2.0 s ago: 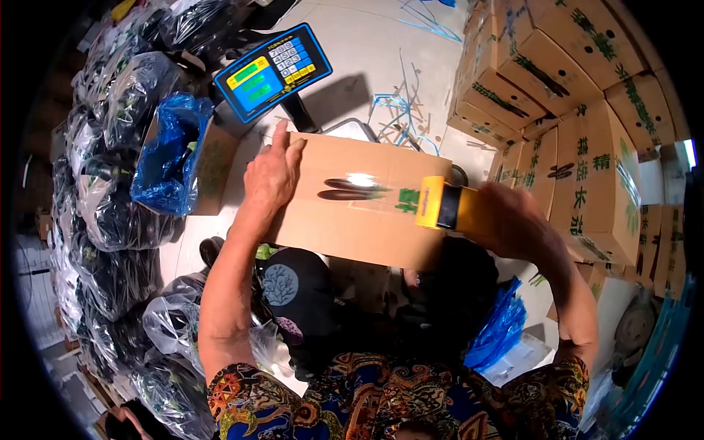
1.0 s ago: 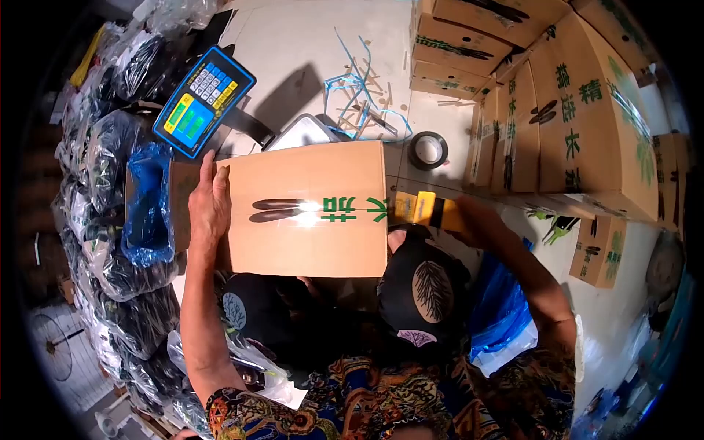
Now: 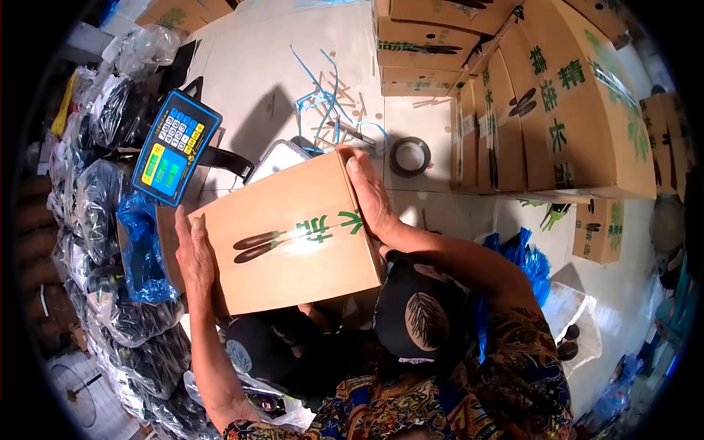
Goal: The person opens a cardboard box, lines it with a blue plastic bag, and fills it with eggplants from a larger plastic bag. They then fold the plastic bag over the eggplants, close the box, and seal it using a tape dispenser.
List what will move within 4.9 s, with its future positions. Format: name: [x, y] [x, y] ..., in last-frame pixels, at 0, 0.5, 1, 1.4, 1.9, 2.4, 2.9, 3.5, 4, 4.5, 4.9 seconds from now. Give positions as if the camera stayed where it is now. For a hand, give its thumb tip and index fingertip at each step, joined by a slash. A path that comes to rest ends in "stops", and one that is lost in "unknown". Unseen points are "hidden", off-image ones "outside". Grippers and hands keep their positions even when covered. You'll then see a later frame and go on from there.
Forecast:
cardboard box with eggplant print: [288, 234] [267, 241] [253, 241] [273, 246] [292, 230] [280, 242] [284, 241] [284, 247] [276, 265] stops
blue plastic bag: hidden hidden hidden hidden hidden [510, 304] [510, 304] [510, 304] [536, 343] [440, 306] [383, 273]
left hand: [196, 219]/[182, 206] [162, 252]/[182, 247] [164, 251]/[182, 226] [208, 261]/[204, 251] [215, 261]/[218, 262] [227, 249]/[237, 248] [247, 268]/[214, 250] [239, 289]/[216, 266] [442, 396]/[429, 314] [266, 303]/[266, 289] [294, 291]/[280, 247]
right hand: [350, 165]/[339, 154] [328, 180]/[316, 186] [276, 340]/[277, 332] [272, 262]/[273, 225] [331, 187]/[345, 188] [327, 207]/[345, 196] [517, 285]/[516, 279] [476, 323]/[485, 323] [524, 353]/[513, 322] [591, 275]/[576, 219] [386, 250]/[394, 145]

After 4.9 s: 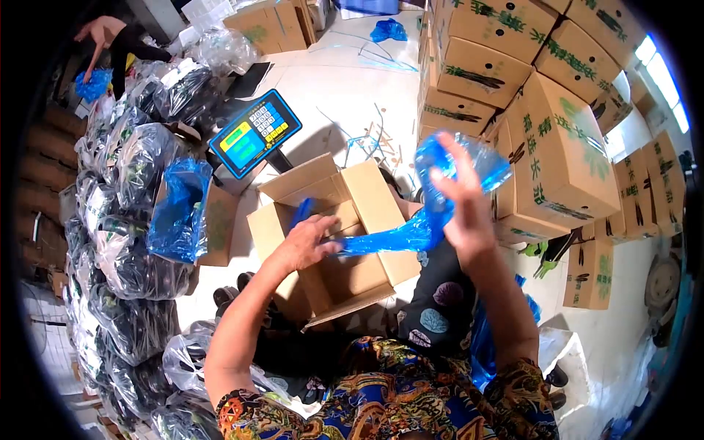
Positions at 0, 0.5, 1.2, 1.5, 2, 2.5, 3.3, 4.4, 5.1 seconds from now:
blue plastic bag: [424, 214] [392, 212] [385, 249] [392, 265] [391, 275] [368, 267] [313, 243] [306, 185] [340, 225]
left hand: [339, 252]/[336, 219] [366, 220]/[374, 209] [336, 253]/[337, 248] [344, 291]/[349, 279] [364, 314]/[367, 292] [331, 253]/[327, 255] [209, 252]/[208, 252] [207, 198]/[211, 200] [275, 264]/[274, 257]
right hand: [438, 170]/[443, 135] [373, 231]/[361, 189] [451, 223]/[444, 217] [389, 293]/[395, 285] [379, 238]/[379, 227] [343, 241]/[344, 235] [434, 152]/[429, 155] [393, 79]/[387, 92] [416, 174]/[423, 176]

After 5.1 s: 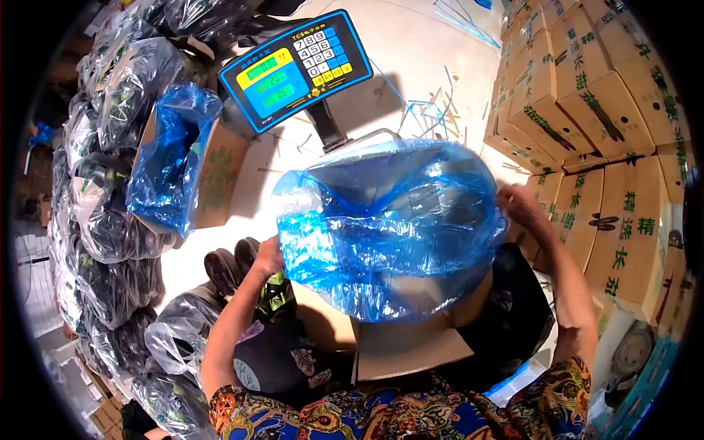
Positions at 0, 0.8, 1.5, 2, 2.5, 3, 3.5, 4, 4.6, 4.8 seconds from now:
cardboard box with eggplant print: [391, 280] [391, 280] [391, 280] [391, 280] [391, 280] [396, 268] [392, 278] [385, 272] [388, 267] [386, 266]
blue plastic bag: [391, 225] [403, 204] [404, 241] [394, 218] [402, 235] [392, 229] [401, 243] [398, 245] [405, 242] [406, 245]
left hand: [289, 246]/[288, 236] [360, 294]/[363, 276] [340, 402]/[343, 396] [374, 424]/[389, 407] [290, 320]/[274, 273] [305, 297]/[306, 273] [307, 313]/[311, 291] [305, 302]/[309, 282] [319, 309]/[327, 279] [319, 310]/[326, 276]
right hand: [499, 191]/[503, 193] [457, 297]/[457, 273] [468, 384]/[460, 385] [490, 337]/[488, 331] [486, 341]/[499, 297] [474, 321]/[472, 315] [479, 247]/[467, 248] [436, 225]/[447, 215] [377, 242]/[375, 223] [389, 225]/[388, 224]

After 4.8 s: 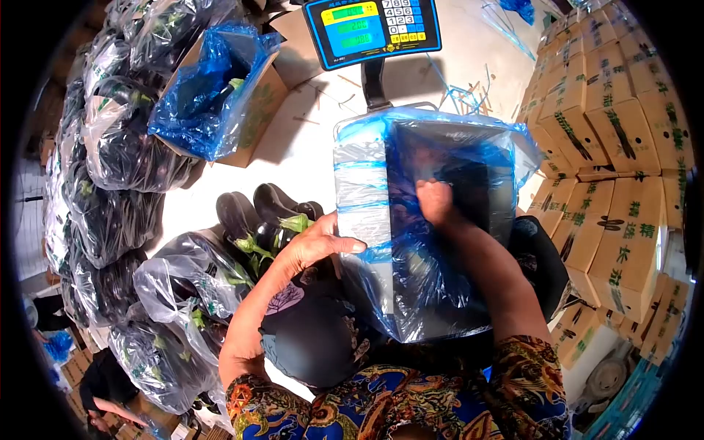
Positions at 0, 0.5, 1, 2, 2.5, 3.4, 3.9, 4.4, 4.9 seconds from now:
cardboard box with eggplant print: [424, 222] [427, 217] [441, 197] stops
blue plastic bag: [426, 218] [434, 213] [450, 181] [446, 190] [452, 173] stops
plump dark eggplant: [238, 218] [238, 218] [238, 218] [228, 215] [372, 163] hidden hidden hidden hidden
long dark eggplant: hidden hidden [217, 319] [217, 319] [217, 319] [217, 319] [217, 319] [218, 326] [216, 338]
left hand: [362, 250]/[370, 218] [364, 269]/[374, 241] [293, 252]/[289, 235] [218, 245]/[243, 228] [392, 338]/[326, 229] [284, 296]/[279, 287] [272, 326]/[269, 315] [225, 329]/[202, 323] [216, 337]/[191, 320]
right hand: [422, 190]/[421, 189] [412, 187]/[407, 163] [425, 189]/[426, 183] [418, 213]/[413, 212] [384, 169]/[338, 151] [399, 199]/[398, 192] [427, 208]/[424, 201] [419, 214]/[424, 213] [414, 233]/[413, 220]

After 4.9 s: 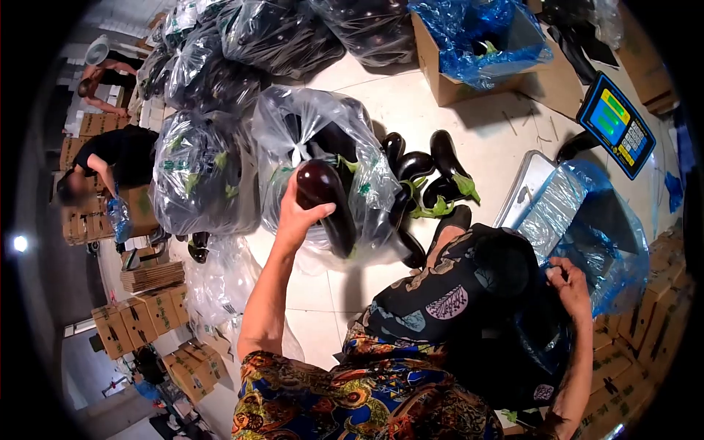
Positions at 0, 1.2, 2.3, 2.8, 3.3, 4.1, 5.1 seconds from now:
long dark eggplant: [327, 206] [620, 257] [596, 282] [572, 277] [554, 262] [559, 256] [559, 256]
dark eggplant with a yellowish scar: hidden hidden hidden hidden hidden [314, 200] [331, 222]
left hand: [332, 206]/[312, 169] [650, 214]/[640, 193] [614, 274]/[606, 242] [577, 293]/[563, 274] [553, 284]/[545, 250] [311, 202]/[301, 185] [287, 242]/[354, 244]
right hand: [550, 272]/[551, 263] [563, 329]/[616, 306] [565, 339]/[588, 318] [538, 336]/[566, 314] [532, 345]/[539, 336] [514, 339]/[522, 319] [512, 329]/[518, 309]

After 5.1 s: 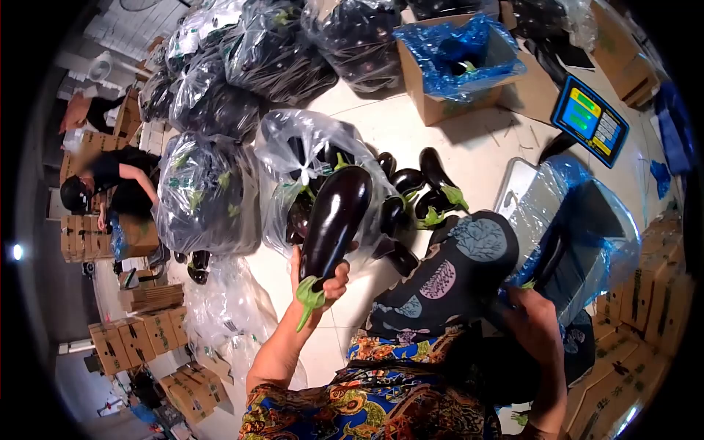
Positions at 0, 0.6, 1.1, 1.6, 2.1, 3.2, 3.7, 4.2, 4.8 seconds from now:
dark eggplant with a yellowish scar: [333, 225] [576, 330] [590, 303] [570, 309] [546, 277] [528, 264] [525, 263] [531, 267] hidden
left hand: [293, 244]/[355, 246] [524, 306]/[595, 290] [618, 262]/[609, 218] [607, 263]/[582, 252] [571, 232]/[564, 220] [476, 217]/[480, 216] [469, 259]/[476, 249] [418, 249]/[426, 244] [308, 169]/[279, 163]
right hand: [509, 312]/[511, 292] [620, 336]/[584, 303] [573, 357]/[595, 297] [595, 309]/[583, 283] [545, 272]/[560, 260] [531, 249]/[541, 258] [523, 256]/[534, 257] [517, 280]/[527, 273] [522, 272]/[537, 268]

